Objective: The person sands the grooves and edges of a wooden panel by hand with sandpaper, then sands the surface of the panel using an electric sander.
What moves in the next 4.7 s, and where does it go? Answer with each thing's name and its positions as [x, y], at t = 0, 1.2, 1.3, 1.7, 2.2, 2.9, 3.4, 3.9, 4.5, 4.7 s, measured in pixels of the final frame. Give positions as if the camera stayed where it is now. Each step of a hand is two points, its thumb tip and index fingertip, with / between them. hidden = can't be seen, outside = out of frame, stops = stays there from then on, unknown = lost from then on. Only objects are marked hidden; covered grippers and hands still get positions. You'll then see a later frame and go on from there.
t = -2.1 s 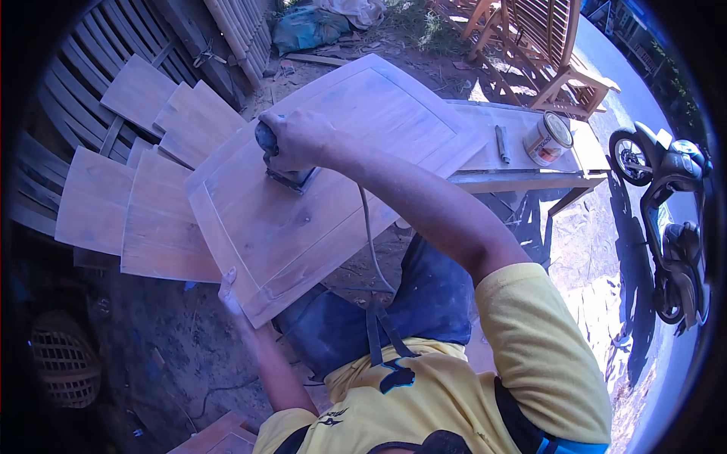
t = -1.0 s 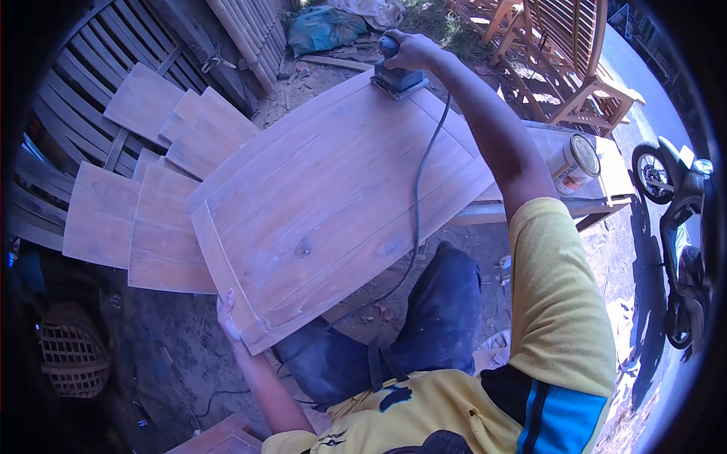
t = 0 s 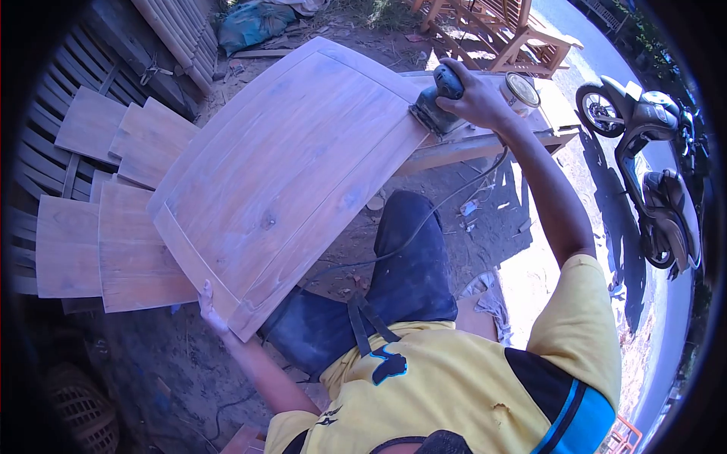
framed wooden panel: [289, 173] [274, 187] [273, 182] [253, 199] [240, 204] [221, 214] [231, 197] [223, 198] [230, 197] [224, 196]
teal electric palm sander: [441, 102] [283, 205] [236, 253] [303, 141] [213, 271] [285, 135] [169, 172] [155, 171] [148, 237] [182, 298]
left hand: [204, 283]/[210, 269] [207, 282]/[212, 268] [206, 281]/[213, 266] [206, 280]/[207, 264] [206, 281]/[211, 264] [203, 283]/[204, 264] [205, 283]/[204, 265] [206, 282]/[202, 264] [190, 293]/[207, 262] [193, 301]/[206, 262]
right hand: [439, 102]/[443, 62] [285, 206]/[272, 147] [246, 261]/[216, 208] [299, 137]/[297, 88] [227, 272]/[197, 228] [277, 129]/[277, 85] [159, 174]/[156, 139] [143, 174]/[140, 144] [145, 238]/[127, 208] [197, 301]/[158, 270]

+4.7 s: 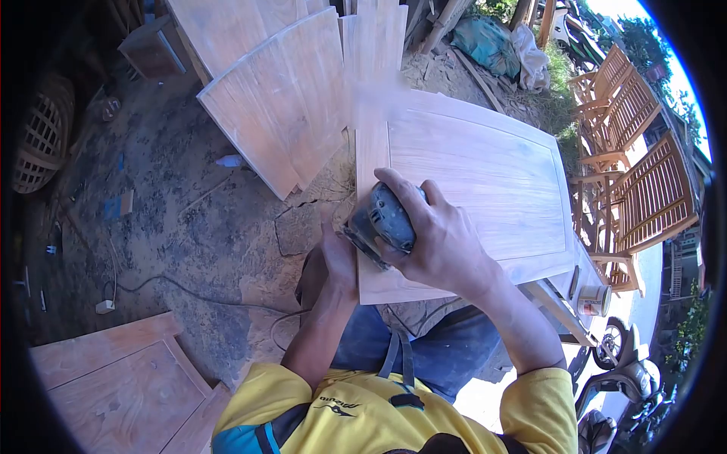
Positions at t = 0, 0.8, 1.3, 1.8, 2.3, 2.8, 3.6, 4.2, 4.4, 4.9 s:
framed wooden panel: [473, 188] [477, 206] [488, 200] [515, 187] [511, 179] [507, 171] [496, 171] [497, 178] [499, 178] [506, 179]
teal electric palm sander: [381, 222] [423, 127] [554, 151] [579, 192] [583, 206] [564, 130] [386, 50] [553, 121] [550, 113] [574, 151]
left hand: [322, 208]/[373, 195] [365, 211]/[379, 196] [444, 200]/[457, 158] [520, 191]/[525, 157] unknown
right hand: [392, 242]/[389, 171] [422, 125]/[434, 84] [556, 143]/[572, 129] [579, 194]/[595, 180] [590, 200]/[590, 197] [565, 126]/[569, 114] [392, 55]/[387, 39] [554, 117]/[563, 106] [549, 116]/[561, 104] [572, 158]/[582, 136]

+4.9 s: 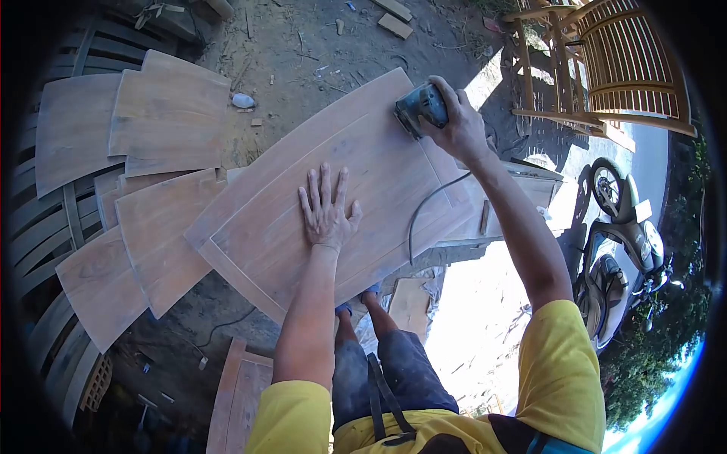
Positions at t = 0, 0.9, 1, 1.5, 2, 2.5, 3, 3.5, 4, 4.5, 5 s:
framed wooden panel: [331, 210] [345, 203] [345, 198] [346, 204] [347, 211] [348, 217] [338, 225] [325, 225] [310, 259] [320, 308] [361, 361]
teal electric palm sander: [420, 110] [416, 106] [401, 137] [452, 195] [460, 217] [391, 292] [401, 372] [439, 362] [415, 379] [455, 379] [492, 345]
right hand: [422, 119]/[432, 76] [419, 111]/[440, 75] [397, 147]/[412, 105] [450, 206]/[474, 175] [458, 226]/[482, 198] [386, 310]/[394, 283] [404, 379]/[417, 356] [441, 370]/[459, 349] [418, 387]/[435, 370] [455, 387]/[487, 369] [491, 352]/[519, 328]

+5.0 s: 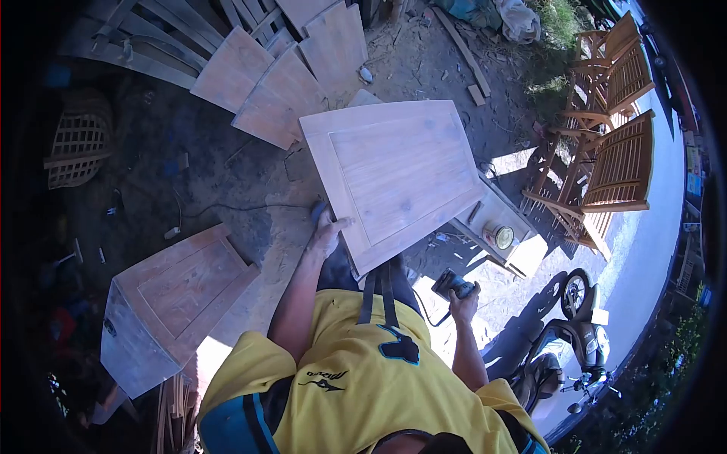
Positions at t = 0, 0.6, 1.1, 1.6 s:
framed wooden panel: [398, 179] [475, 161] [476, 206] [329, 248]
teal electric palm sander: [452, 286] [463, 289] [468, 260] [468, 212]
left hand: [351, 221]/[351, 201] [437, 190]/[436, 170] [411, 271]/[411, 211] [292, 329]/[277, 288]
right hand: [450, 291]/[477, 280] [459, 291]/[483, 284] [464, 265]/[488, 255] [467, 215]/[490, 201]

